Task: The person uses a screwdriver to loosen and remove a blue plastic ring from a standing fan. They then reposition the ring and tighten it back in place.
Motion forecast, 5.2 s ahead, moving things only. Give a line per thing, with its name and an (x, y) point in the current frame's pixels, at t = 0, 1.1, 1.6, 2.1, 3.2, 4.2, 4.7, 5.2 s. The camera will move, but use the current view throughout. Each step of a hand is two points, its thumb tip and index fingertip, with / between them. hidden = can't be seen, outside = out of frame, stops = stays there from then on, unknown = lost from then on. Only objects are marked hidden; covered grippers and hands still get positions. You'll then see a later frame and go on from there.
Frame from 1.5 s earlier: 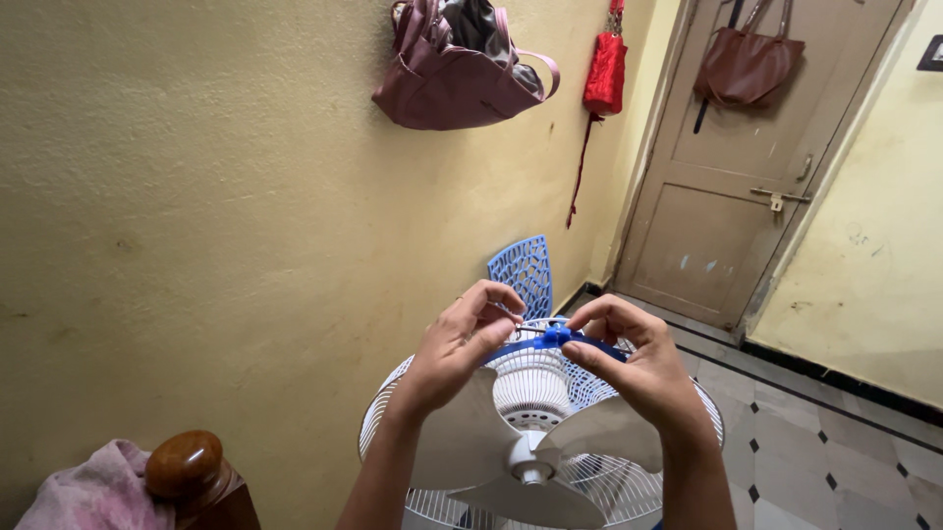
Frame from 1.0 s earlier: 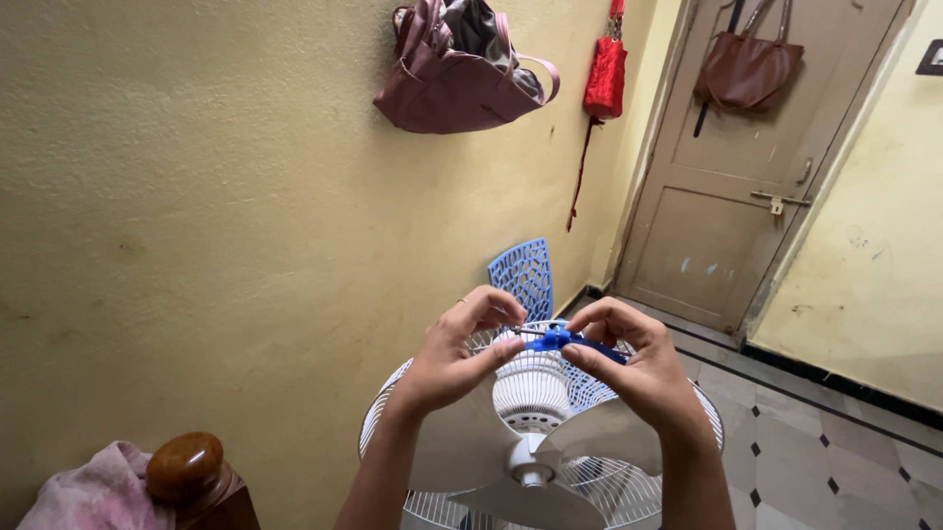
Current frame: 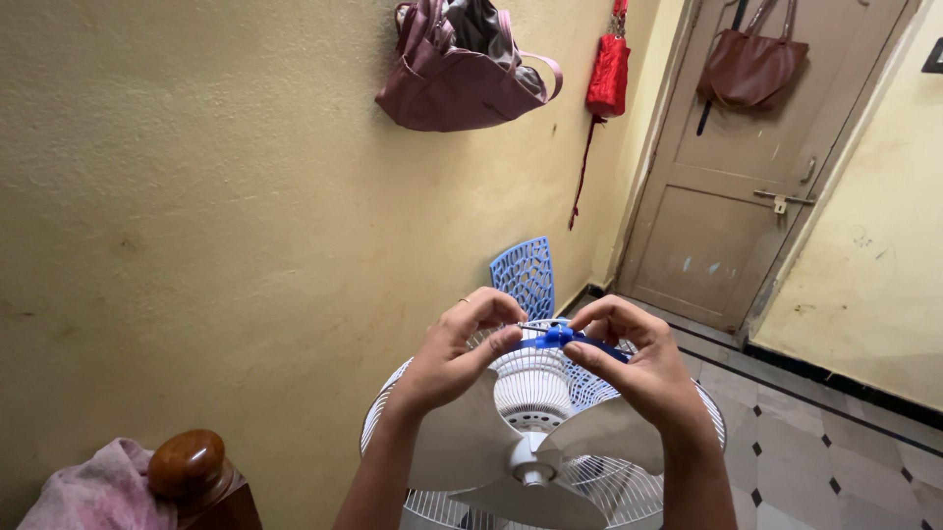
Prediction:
blue plastic fan ring: (557, 339) (556, 337) (556, 337) (557, 339) (590, 262) (567, 286) (529, 284) (530, 291)
small metal nut: hidden hidden hidden hidden (547, 252) (523, 275) (495, 276) (504, 281)
long metal screw: (533, 328) (532, 327) (532, 328) (532, 329) (562, 252) (539, 278) (509, 277) (516, 283)
left hand: (519, 333)/(518, 322) (503, 318)/(513, 308) (516, 337)/(515, 305) (525, 338)/(522, 327) (542, 258)/(547, 255) (524, 283)/(529, 273) (495, 284)/(495, 279) (502, 273)/(507, 278)
right hand: (567, 354)/(572, 331) (565, 353)/(571, 331) (566, 353)/(571, 331) (567, 354)/(573, 331) (629, 286)/(627, 292) (591, 311)/(587, 287) (532, 293)/(523, 275) (535, 300)/(526, 279)

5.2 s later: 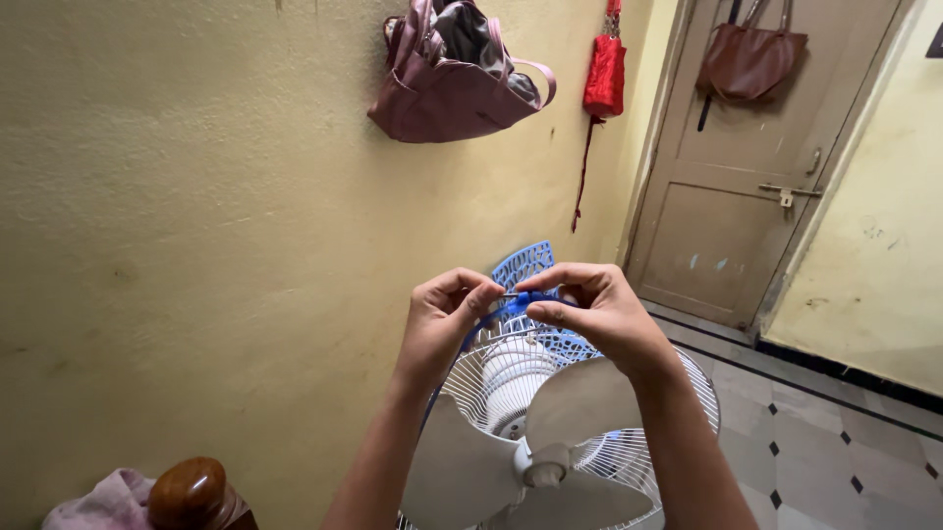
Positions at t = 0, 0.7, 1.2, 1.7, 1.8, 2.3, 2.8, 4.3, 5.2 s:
left hand: (495, 285)/(501, 290) (490, 304)/(494, 299) (488, 307)/(494, 302) (489, 308)/(496, 299) (483, 298)/(491, 306) (489, 310)/(491, 303) (484, 302)/(484, 308) (492, 314)/(491, 301) (485, 300)/(483, 321)
right hand: (529, 312)/(519, 289) (531, 316)/(520, 293) (530, 318)/(520, 295) (531, 318)/(521, 296) (531, 320)/(522, 296) (532, 285)/(546, 297) (533, 294)/(539, 297) (536, 310)/(526, 290) (535, 310)/(529, 295)

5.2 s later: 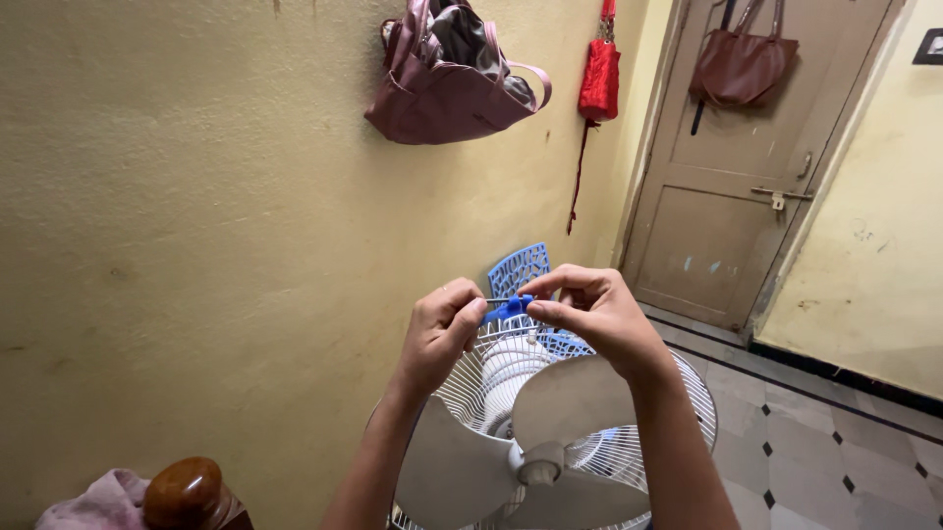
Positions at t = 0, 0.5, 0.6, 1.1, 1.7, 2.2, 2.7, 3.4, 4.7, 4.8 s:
left hand: (481, 298)/(478, 319) (479, 293)/(478, 304) (480, 289)/(476, 308) (486, 289)/(479, 309) (479, 283)/(480, 311) (481, 296)/(479, 316) (474, 281)/(478, 303) (485, 304)/(476, 305) (476, 295)/(477, 300) (477, 290)/(482, 303)

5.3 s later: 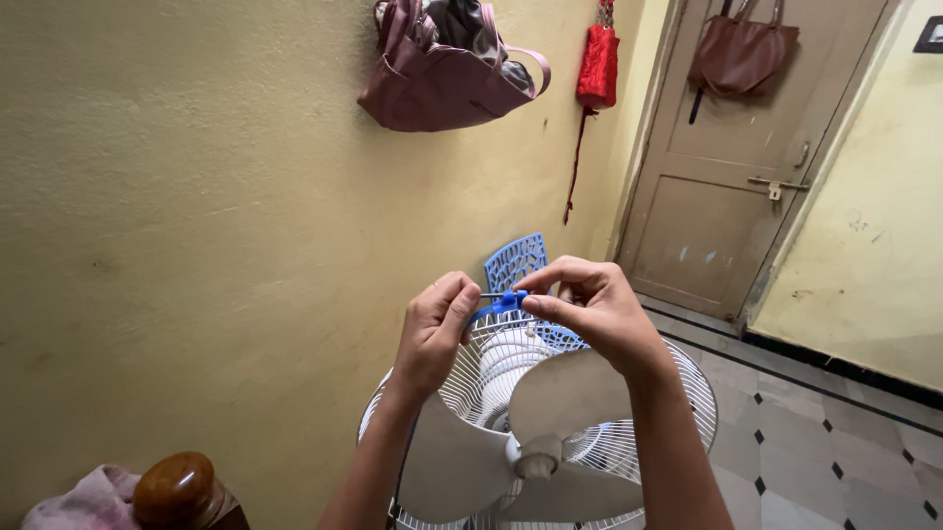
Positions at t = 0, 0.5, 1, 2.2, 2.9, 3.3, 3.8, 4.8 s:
small metal nut: hidden hidden hidden (466, 291) (465, 270) (457, 275) (449, 306) (452, 272)
left hand: (472, 287)/(473, 314) (468, 271)/(463, 317) (457, 277)/(465, 310) (459, 296)/(465, 277) (453, 280)/(467, 264) (448, 279)/(456, 267) (439, 313)/(451, 292) (443, 281)/(450, 271)
right hand: (526, 303)/(520, 290) (525, 307)/(519, 291) (524, 305)/(519, 290) (525, 307)/(522, 291) (532, 306)/(530, 293) (537, 305)/(531, 291) (541, 305)/(536, 289) (540, 300)/(540, 288)

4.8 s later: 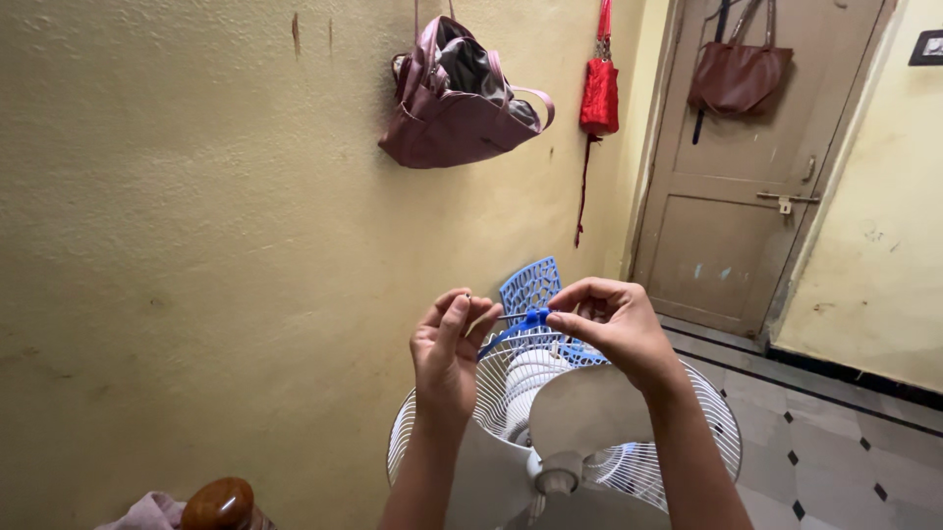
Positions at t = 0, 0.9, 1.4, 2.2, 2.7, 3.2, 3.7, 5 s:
blue plastic fan ring: (533, 318) (537, 312) (532, 313) (547, 296) (545, 300) (553, 300) (613, 294) outside
small metal nut: (467, 297) (504, 295) (500, 294) (506, 278) (505, 281) (505, 282) (492, 276) (232, 206)
long metal screw: (511, 317) (519, 305) (518, 308) (532, 290) (533, 294) (553, 295) (599, 274) hidden
left hand: (459, 306)/(465, 297) (498, 300)/(497, 292) (490, 300)/(496, 293) (501, 276)/(510, 270) (504, 283)/(511, 282) (501, 285)/(510, 285) (486, 280)/(495, 280) (222, 213)/(247, 225)
right hand: (551, 320)/(550, 308) (551, 321)/(547, 304) (552, 314)/(550, 300) (570, 294)/(568, 290) (569, 293)/(566, 293) (584, 289)/(577, 293) (623, 283)/(605, 292) outside

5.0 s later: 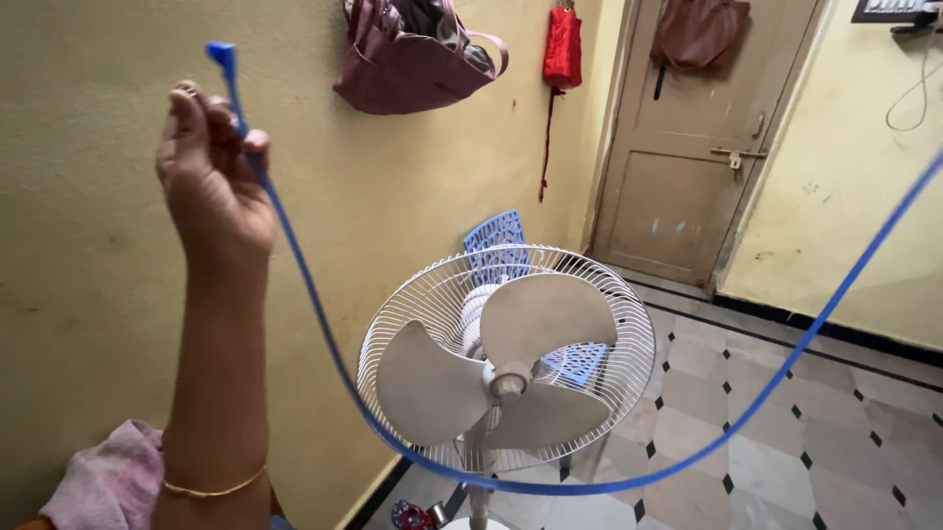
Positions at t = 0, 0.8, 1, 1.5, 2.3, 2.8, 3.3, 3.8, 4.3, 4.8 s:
blue plastic fan ring: (567, 489) (456, 478) (467, 492) (462, 498) (484, 480) (479, 448) (476, 433) (474, 426) (461, 435) (464, 442)
small metal nut: (187, 90) (396, 168) (372, 175) (415, 201) (299, 215) (301, 177) (326, 169) (327, 156) (372, 173) (407, 195)
long metal screw: hidden (553, 108) (593, 100) (531, 189) (737, 244) (765, 189) (738, 176) (726, 160) (646, 169) (532, 196)
left hand: (178, 95)/(203, 111) (390, 166)/(401, 173) (368, 174)/(376, 178) (413, 200)/(416, 201) (290, 216)/(299, 218) (292, 176)/(301, 177) (317, 165)/(326, 170) (321, 153)/(328, 165) (371, 175)/(373, 179) (402, 195)/(405, 197)
right hand: (900, 44)/(883, 50) (586, 125)/(583, 120) (630, 107)/(622, 117) (560, 191)/(557, 196) (753, 264)/(746, 263) (775, 212)/(766, 218) (754, 199)/(744, 207) (739, 182)/(729, 183) (667, 186)/(663, 187) (557, 202)/(555, 204)

